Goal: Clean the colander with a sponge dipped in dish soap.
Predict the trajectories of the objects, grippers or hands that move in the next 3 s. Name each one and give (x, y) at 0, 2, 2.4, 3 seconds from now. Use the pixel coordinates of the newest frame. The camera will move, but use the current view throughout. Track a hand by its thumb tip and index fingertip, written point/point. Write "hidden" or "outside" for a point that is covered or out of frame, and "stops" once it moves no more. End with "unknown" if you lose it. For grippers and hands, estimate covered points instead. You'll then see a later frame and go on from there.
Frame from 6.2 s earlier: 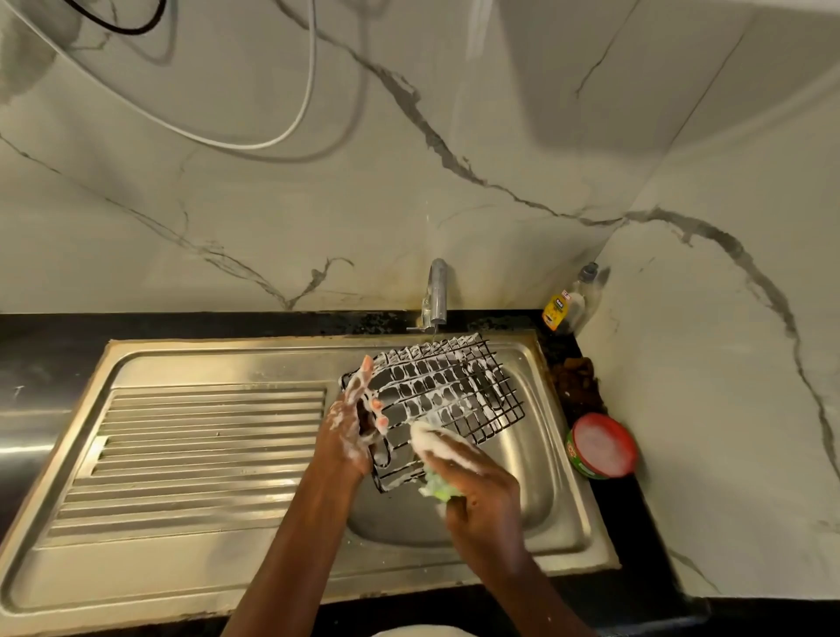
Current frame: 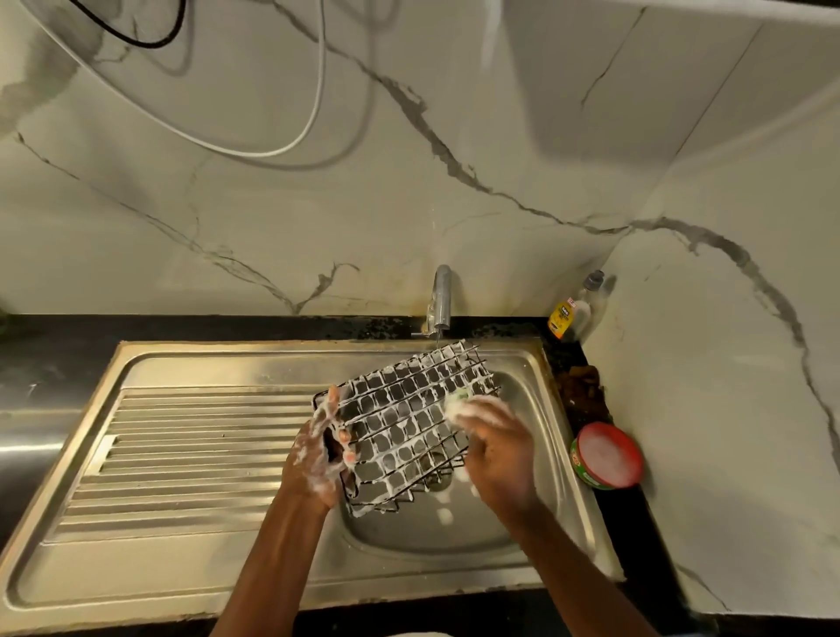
green sponge: (463, 407) (463, 419) (458, 424) (450, 433)

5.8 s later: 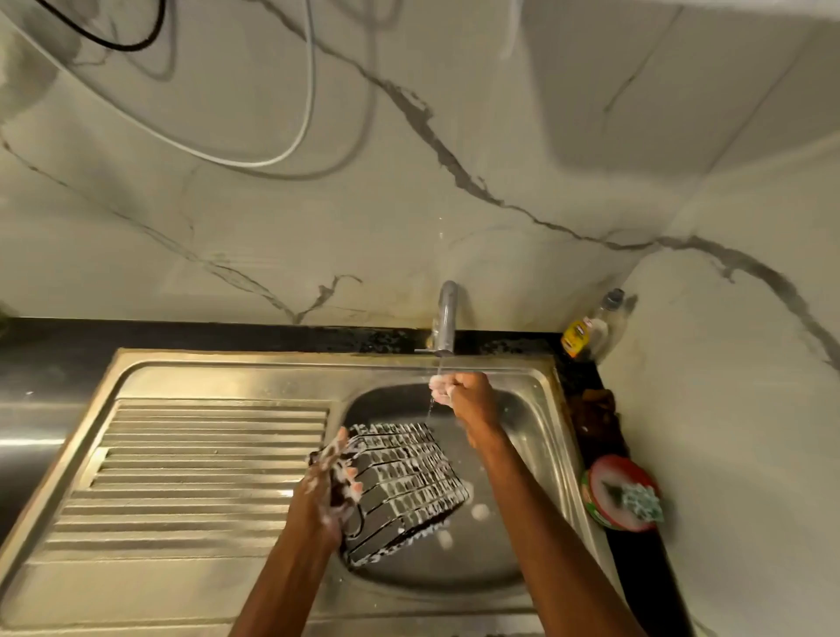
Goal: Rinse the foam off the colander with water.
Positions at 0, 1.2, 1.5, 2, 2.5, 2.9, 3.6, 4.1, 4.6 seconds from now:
black wire basket colander: (394, 486) (438, 433) (432, 432) (425, 435) (421, 429) (424, 422) (430, 420) (438, 418) (451, 410)
left hand: (341, 447)/(349, 452) (429, 377)/(426, 387) (424, 383)/(420, 394) (414, 386)/(411, 404) (413, 377)/(407, 401) (416, 372)/(411, 394) (418, 375)/(416, 393) (427, 374)/(424, 381) (457, 364)/(452, 350)
right hand: (441, 383)/(427, 386) (435, 362)/(440, 359) (429, 349)/(435, 354) (420, 370)/(417, 378) (417, 356)/(400, 358) (430, 321)/(430, 333) (451, 349)/(443, 352) (439, 363)/(442, 364) (466, 366)/(470, 363)

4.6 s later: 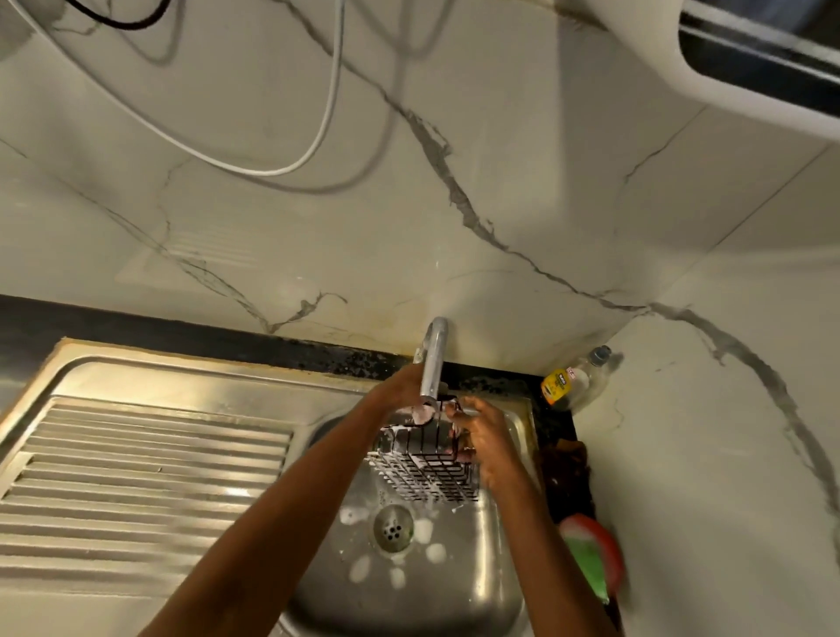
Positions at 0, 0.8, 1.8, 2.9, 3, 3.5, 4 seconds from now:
black wire basket colander: (425, 457) (431, 472) (414, 499) (420, 497) (424, 489) (417, 461) (443, 466)
left hand: (436, 406)/(432, 389) (440, 393)/(426, 400) (450, 389)/(447, 399) (414, 390)/(427, 396) (418, 394)/(425, 406) (419, 407)/(407, 433) (423, 400)/(426, 421)
right hand: (446, 412)/(451, 408) (452, 425)/(452, 424) (440, 433)/(435, 439) (442, 438)/(441, 431) (446, 438)/(445, 428) (441, 402)/(438, 401) (489, 419)/(490, 419)

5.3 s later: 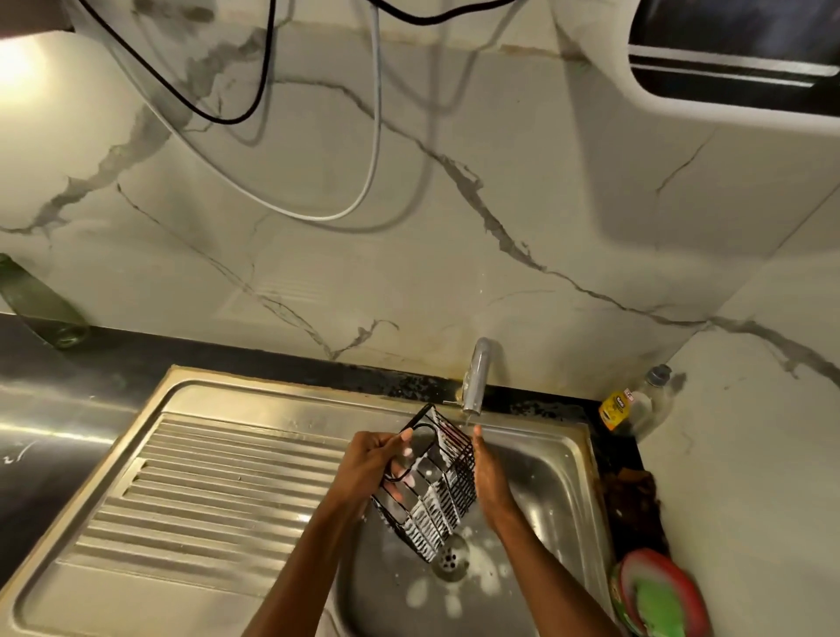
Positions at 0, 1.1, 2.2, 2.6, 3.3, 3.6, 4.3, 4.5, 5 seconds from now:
black wire basket colander: (428, 483) (464, 519) (434, 469) (424, 477) (424, 479) (428, 475) (431, 470) (422, 466) (427, 477)
left hand: (409, 434)/(411, 465) (439, 443)/(438, 461) (418, 410)/(417, 436) (406, 422)/(408, 449) (430, 431)/(425, 454) (422, 427)/(418, 452) (418, 415)/(415, 440) (406, 406)/(404, 432) (417, 418)/(414, 444)
right hand: (473, 428)/(454, 431) (466, 426)/(460, 423) (471, 414)/(456, 416) (476, 437)/(464, 434) (483, 436)/(462, 424) (489, 444)/(456, 452) (487, 449)/(471, 454) (485, 442)/(461, 449) (469, 419)/(448, 417)

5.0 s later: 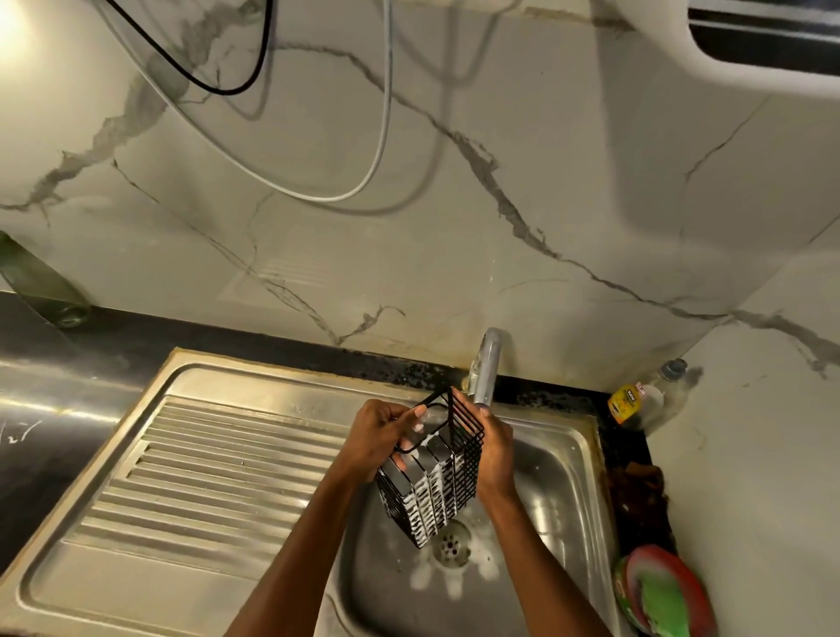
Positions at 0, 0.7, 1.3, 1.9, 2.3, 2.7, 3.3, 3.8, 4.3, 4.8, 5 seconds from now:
black wire basket colander: (432, 469) (437, 500) (418, 475) (424, 478) (415, 471) (423, 484) (431, 464) (424, 476) (436, 483) (472, 484) (496, 509)
left hand: (423, 409)/(419, 436) (444, 436)/(437, 455) (422, 421)/(417, 443) (421, 424)/(415, 448) (409, 417)/(405, 442) (417, 421)/(412, 446) (428, 409)/(423, 432) (430, 421)/(423, 443) (436, 421)/(429, 443) (459, 405)/(431, 431) (473, 403)/(467, 434)
right hand: (475, 410)/(453, 407) (453, 423)/(455, 434) (440, 385)/(452, 411) (460, 406)/(459, 391) (462, 422)/(449, 419) (479, 433)/(457, 439) (487, 451)/(478, 449) (495, 423)/(460, 412) (485, 444)/(459, 443) (511, 436)/(497, 460) (532, 446)/(530, 483)

